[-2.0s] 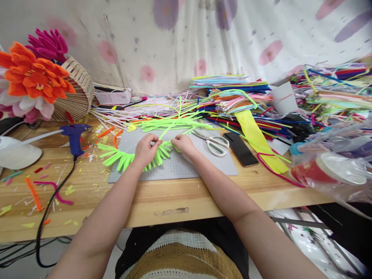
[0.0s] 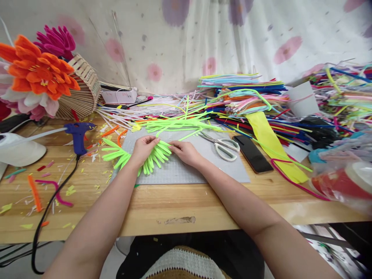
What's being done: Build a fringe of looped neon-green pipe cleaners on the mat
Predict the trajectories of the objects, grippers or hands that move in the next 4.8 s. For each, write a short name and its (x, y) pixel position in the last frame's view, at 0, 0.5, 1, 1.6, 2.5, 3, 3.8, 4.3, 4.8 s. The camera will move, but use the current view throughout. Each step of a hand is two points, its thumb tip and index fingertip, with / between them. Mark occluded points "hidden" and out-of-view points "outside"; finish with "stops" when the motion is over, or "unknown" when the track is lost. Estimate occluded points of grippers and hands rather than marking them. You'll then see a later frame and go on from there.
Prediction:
neon-green looped pipe cleaner fringe: (152, 159) (153, 159) (153, 159) (153, 160) (156, 164) (156, 162) (160, 154) (160, 153) (157, 154)
left hand: (163, 139)/(159, 141) (166, 142)/(165, 140) (164, 141)/(159, 143) (165, 142)/(162, 142) (167, 145)/(167, 142) (164, 142)/(164, 139) (161, 136)/(161, 134) (160, 136)/(159, 134) (157, 136)/(155, 132)
right hand: (170, 147)/(167, 148) (171, 147)/(171, 153) (170, 148)/(170, 152) (168, 149)/(167, 144) (170, 148)/(167, 146) (169, 147)/(167, 148) (173, 142)/(173, 147) (173, 143)/(174, 144) (175, 140)/(175, 141)

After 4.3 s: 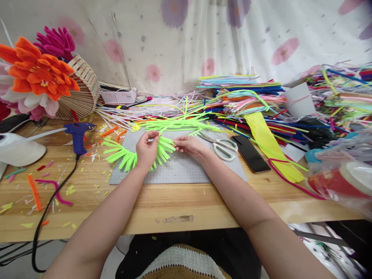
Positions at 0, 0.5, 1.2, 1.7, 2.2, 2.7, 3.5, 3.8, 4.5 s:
left hand: (159, 136)/(158, 134) (156, 136)/(154, 133) (160, 140)/(159, 137) (161, 137)/(160, 138) (166, 138)/(163, 140) (167, 137)/(165, 137) (162, 139)/(163, 138) (162, 139)/(163, 138) (168, 141)/(165, 140)
right hand: (171, 143)/(173, 145) (173, 141)/(174, 141) (172, 140)/(172, 140) (174, 138)/(173, 138) (174, 138)/(173, 139) (179, 139)/(179, 142) (176, 142)/(173, 143) stops

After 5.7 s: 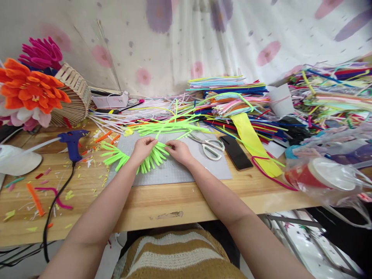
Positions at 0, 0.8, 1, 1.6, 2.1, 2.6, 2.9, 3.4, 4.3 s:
neon-green looped pipe cleaner fringe: (151, 159) (150, 161) (150, 164) (153, 163) (161, 161) (162, 162) (158, 161) (157, 141) (145, 133)
left hand: (158, 141)/(158, 143) (168, 143)/(164, 143) (168, 144)/(164, 144) (168, 142)/(166, 141) (168, 141)/(167, 143) (167, 141)/(167, 143) (167, 141)/(165, 141) (153, 121)/(152, 121) (161, 134)/(162, 140)
right hand: (165, 148)/(164, 147) (166, 144)/(164, 147) (167, 144)/(167, 146) (168, 143)/(169, 145) (170, 142)/(167, 143) (169, 144)/(166, 144) (170, 142)/(168, 143) (168, 121)/(165, 123) (165, 141)/(162, 139)

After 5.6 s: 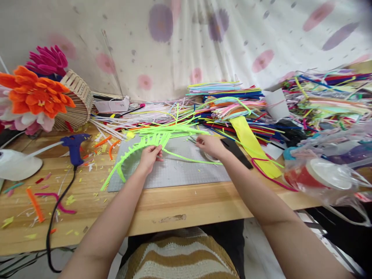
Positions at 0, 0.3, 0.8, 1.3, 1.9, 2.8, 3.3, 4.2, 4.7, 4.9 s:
white-handled scissors: (208, 153) (207, 148) (206, 149) (186, 154) (181, 154) stops
right hand: (195, 144)/(196, 144) (209, 149)/(208, 144) (212, 150)/(212, 144) (187, 155)/(190, 149) (180, 158)/(184, 150) (180, 159)/(185, 151) stops

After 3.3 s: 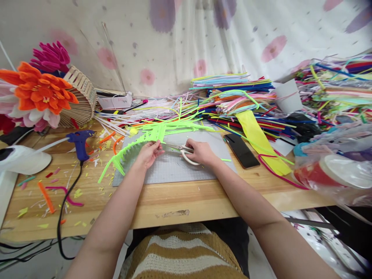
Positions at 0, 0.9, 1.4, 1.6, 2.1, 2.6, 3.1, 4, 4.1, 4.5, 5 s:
white-handled scissors: (184, 150) (184, 150) (184, 150) (184, 150) (185, 149) (177, 138) stops
left hand: (161, 141)/(160, 144) (161, 140)/(161, 143) (161, 140)/(160, 143) (160, 141)/(160, 143) (161, 140)/(160, 143) (169, 145)/(167, 148) stops
right hand: (183, 154)/(187, 148) (182, 154)/(187, 147) (184, 153)/(187, 148) (184, 154)/(187, 149) (185, 154)/(188, 149) (167, 142)/(178, 137) (166, 143)/(177, 138) (168, 144)/(178, 138) stops

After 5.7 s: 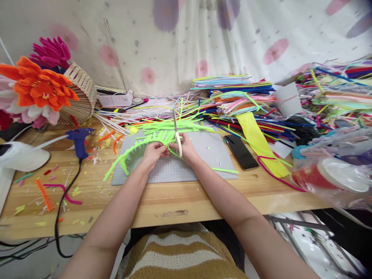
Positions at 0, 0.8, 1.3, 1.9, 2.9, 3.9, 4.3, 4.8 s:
white-handled scissors: (177, 137) (192, 144) (185, 150) stops
left hand: (171, 145)/(165, 149) (158, 139)/(157, 139) (157, 138)/(156, 138) (158, 139)/(157, 139) (158, 139)/(158, 139) stops
right hand: (169, 144)/(176, 138) (187, 151)/(193, 144) (183, 157)/(188, 150) stops

